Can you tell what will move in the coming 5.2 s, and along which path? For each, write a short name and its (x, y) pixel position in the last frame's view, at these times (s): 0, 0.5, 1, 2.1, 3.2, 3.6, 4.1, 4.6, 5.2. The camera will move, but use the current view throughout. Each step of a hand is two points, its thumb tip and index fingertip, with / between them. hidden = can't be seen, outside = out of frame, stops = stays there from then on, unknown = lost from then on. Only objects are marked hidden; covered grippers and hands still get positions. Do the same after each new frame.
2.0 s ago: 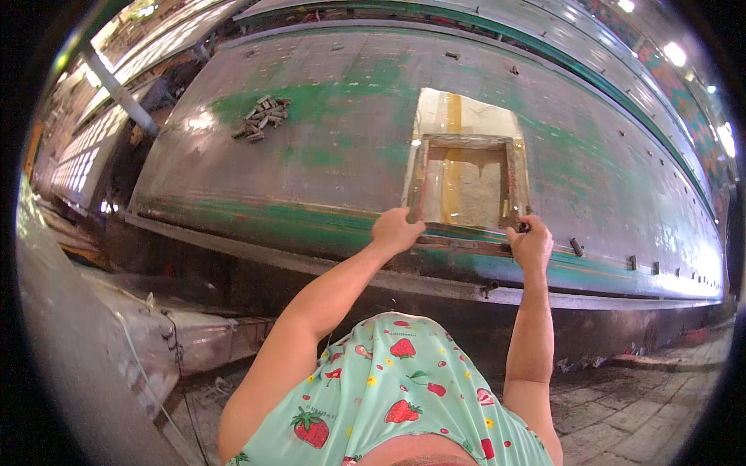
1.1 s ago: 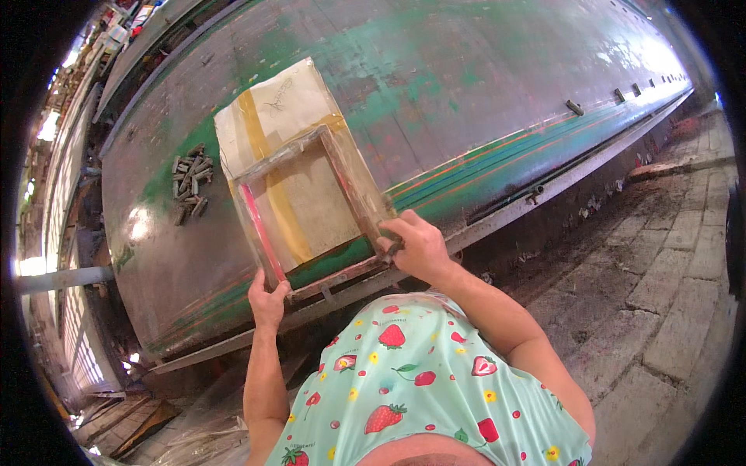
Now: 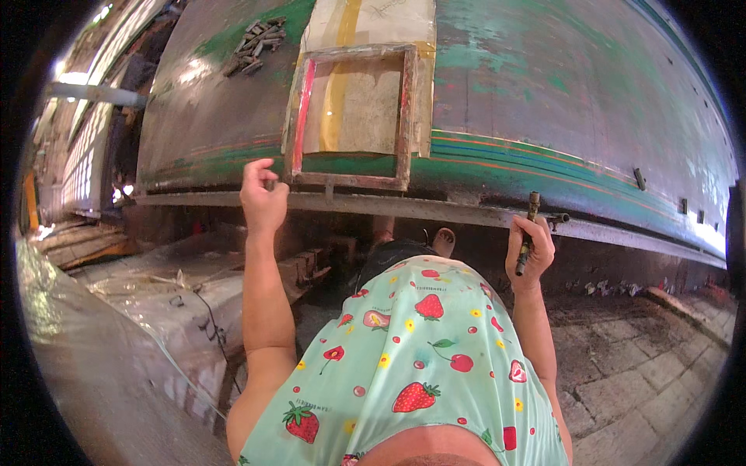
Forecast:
wooden screen frame with taped cardboard sheet: (359, 87) (359, 87) (359, 87) (359, 87) (372, 82) (371, 82) (369, 81) (413, 72) (536, 95)
metal T-handle socket wrench: (527, 233) (533, 235) (532, 239) (449, 258) (330, 194) (327, 192) (343, 199) (402, 216) (583, 261)
small metal rail stop clamp: (270, 184) (326, 205) (332, 192) (339, 199) hidden hidden hidden (382, 187) (572, 230)
left hand: (277, 182)/(268, 155) (334, 205)/(324, 186) (346, 194)/(334, 183) (312, 220)/(335, 200) (305, 149)/(298, 122) (305, 149)/(298, 124) (307, 149)/(302, 120) (358, 130)/(345, 100) (500, 162)/(482, 123)
right hand: (515, 224)/(517, 218) (519, 227)/(521, 223) (522, 230)/(522, 227) (440, 248)/(442, 241) (333, 210)/(326, 194) (329, 203)/(325, 189) (344, 216)/(330, 199) (384, 205)/(386, 196) (573, 240)/(582, 244)

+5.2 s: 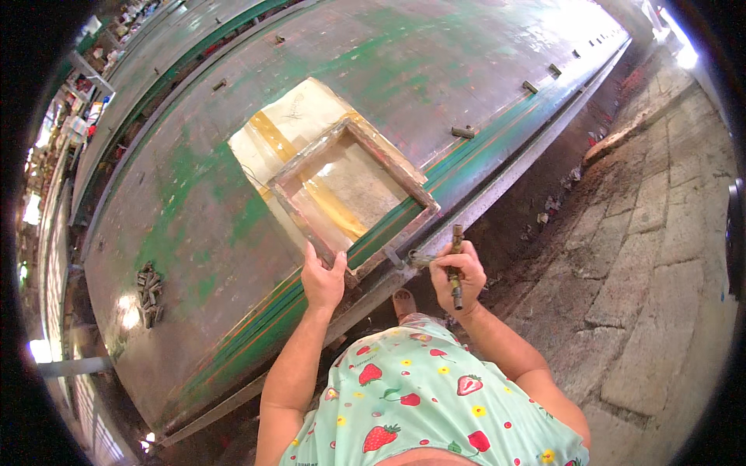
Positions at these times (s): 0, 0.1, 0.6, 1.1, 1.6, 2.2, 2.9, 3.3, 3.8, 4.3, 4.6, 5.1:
wooden screen frame with taped cardboard sheet: (328, 175) (333, 175) (343, 174) (341, 174) (339, 176) (338, 173) (344, 170) (344, 170) (344, 170) (342, 162) (370, 128) (481, 79)
metal T-handle socket wrench: (456, 268) (467, 256) (485, 232) (498, 226) (484, 234) (454, 245) (514, 186) (508, 169) (479, 144) (456, 137) (504, 125) (574, 129)
small metal rail stop clamp: (422, 259) (432, 250) (459, 225) (468, 227) (455, 240) (419, 250) (496, 202) (384, 244) (264, 287) stops
small metal rail stop clamp: (463, 133) (463, 133) (463, 133) (463, 133) (463, 133) (463, 133) (463, 133) (463, 133) (463, 133) (458, 140) (502, 122) (571, 121)
left hand: (342, 256)/(310, 240) (347, 252)/(315, 236) (348, 251)/(319, 236) (352, 251)/(320, 238) (344, 254)/(321, 242) (348, 262)/(327, 244) (494, 216)/(489, 209) (366, 238)/(362, 242) (261, 290)/(247, 291) (337, 269)/(317, 264) (347, 231)/(330, 232) (469, 156)/(455, 154)
right hand: (434, 261)/(439, 261) (446, 249)/(453, 249) (465, 226)/(472, 225) (480, 224)/(484, 220) (467, 236)/(470, 232) (437, 249)/(436, 243) (499, 196)/(500, 191) (494, 173)/(492, 170) (473, 150)/(469, 134) (456, 146)/(453, 135) (489, 128)/(500, 121) (561, 125)/(563, 117)

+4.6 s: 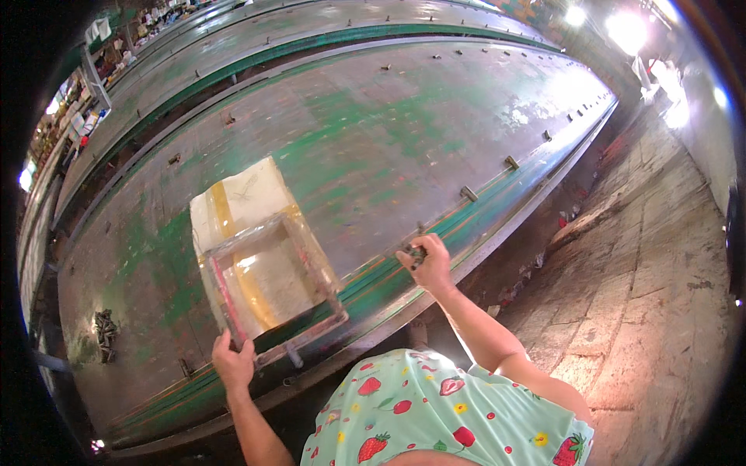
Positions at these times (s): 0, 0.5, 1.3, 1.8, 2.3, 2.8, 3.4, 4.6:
wooden screen frame with taped cardboard sheet: (261, 259) (382, 200) (388, 202) (387, 204) (393, 202) stops
metal T-handle socket wrench: (417, 248) (516, 240) (506, 239) (470, 268) (462, 274) (471, 281) (456, 282) (463, 300)
small metal rail stop clamp: (408, 250) (508, 235) (501, 232) (466, 263) (450, 269) (453, 268) (454, 270) hidden
left hand: (246, 341)/(234, 338) (377, 278)/(361, 275) (377, 278)/(358, 266) (369, 276)/(355, 266) (381, 277)/(364, 262) (439, 277)/(446, 248) (447, 272)/(448, 258) (433, 280)/(450, 260)
right hand: (400, 252)/(414, 244) (499, 237)/(504, 226) (494, 241)/(491, 225) (460, 273)/(459, 258) (457, 275)/(452, 263) (464, 280)/(462, 273) (446, 278)/(448, 279) (460, 294)/(463, 281)

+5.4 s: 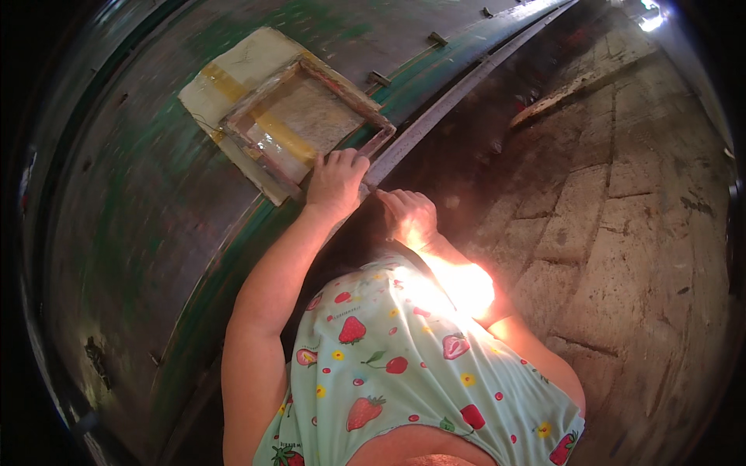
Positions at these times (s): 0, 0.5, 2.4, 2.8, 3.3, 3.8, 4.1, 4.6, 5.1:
metal T-handle socket wrench: (380, 198) (390, 211) (393, 226) (393, 213) (429, 201) (395, 190) (417, 185) (422, 168) (418, 154)
left hand: (352, 185)/(359, 166) (351, 190)/(355, 172) (355, 192)/(357, 182) (353, 188)/(356, 175) (298, 190)/(267, 168) (307, 190)/(273, 181) (307, 189)/(272, 179) (309, 190)/(274, 181) (295, 202)/(268, 197)
right hand: (388, 212)/(380, 193) (376, 210)/(379, 208) (375, 219)/(380, 213) (377, 205)/(374, 212) (425, 177)/(421, 175) (376, 179)/(375, 197) (392, 181)/(397, 182) (404, 168)/(401, 177) (405, 158)/(400, 163)

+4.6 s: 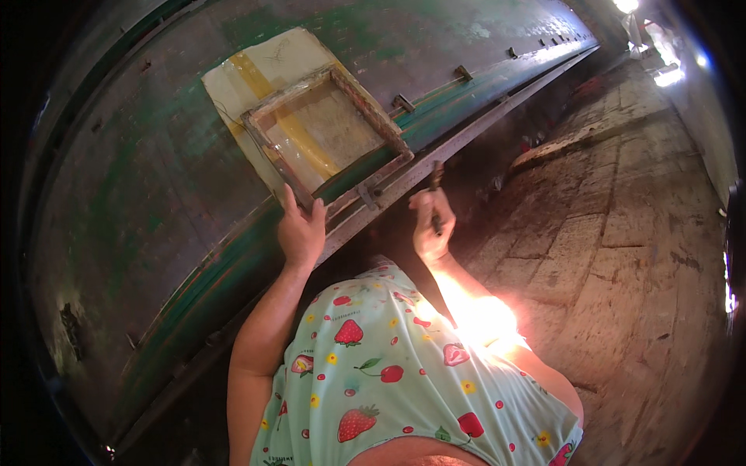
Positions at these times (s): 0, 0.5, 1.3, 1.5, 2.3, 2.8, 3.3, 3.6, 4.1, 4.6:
wooden screen frame with taped cardboard sheet: (304, 120) (306, 119) (302, 115) (301, 115) (413, 60) (430, 56) stops
metal T-handle socket wrench: (435, 198) (430, 183) (403, 109) (404, 104) (489, 65) (517, 74) (508, 69) (514, 79) (506, 116) (495, 110)
small metal rail stop clamp: (404, 104) (404, 104) (398, 109) (399, 108) (483, 64) (509, 71) (504, 73) (509, 76) (504, 112) (496, 109)
left hand: (320, 201)/(286, 185) (303, 210)/(277, 200) (299, 219)/(276, 214) (303, 220)/(281, 203) (427, 120)/(398, 107) (448, 115)/(419, 100) (449, 114)/(422, 97) (453, 108)/(422, 96) (442, 104)/(419, 99) (446, 126)/(435, 113)
right hand: (418, 196)/(414, 204) (418, 185)/(412, 189) (396, 123)/(402, 111) (403, 115)/(408, 108) (483, 68)/(486, 65) (506, 75)/(508, 70) (501, 76)/(501, 69) (507, 85)/(508, 75) (499, 120)/(498, 105) (494, 119)/(492, 105)

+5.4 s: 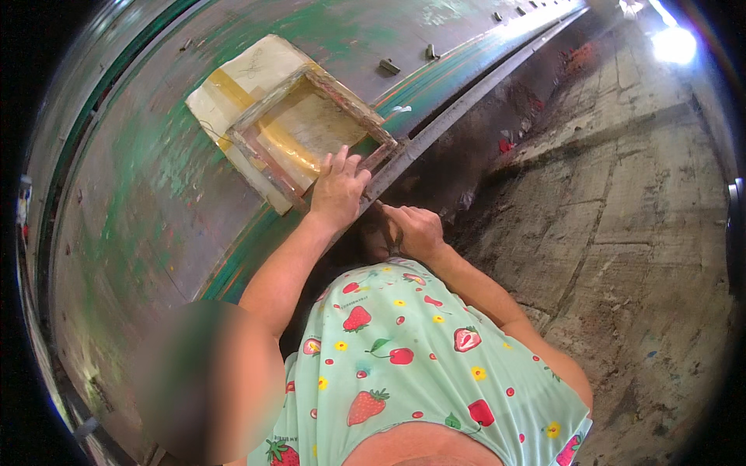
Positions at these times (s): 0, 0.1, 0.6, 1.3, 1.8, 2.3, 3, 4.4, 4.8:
right hand: (392, 225)/(386, 210) (389, 226)/(383, 210) (385, 221)/(381, 205) (388, 223)/(391, 213) (384, 217)/(384, 205) (375, 219)/(376, 216) (375, 212)/(369, 218) (377, 216)/(384, 223) (378, 224)/(383, 227)

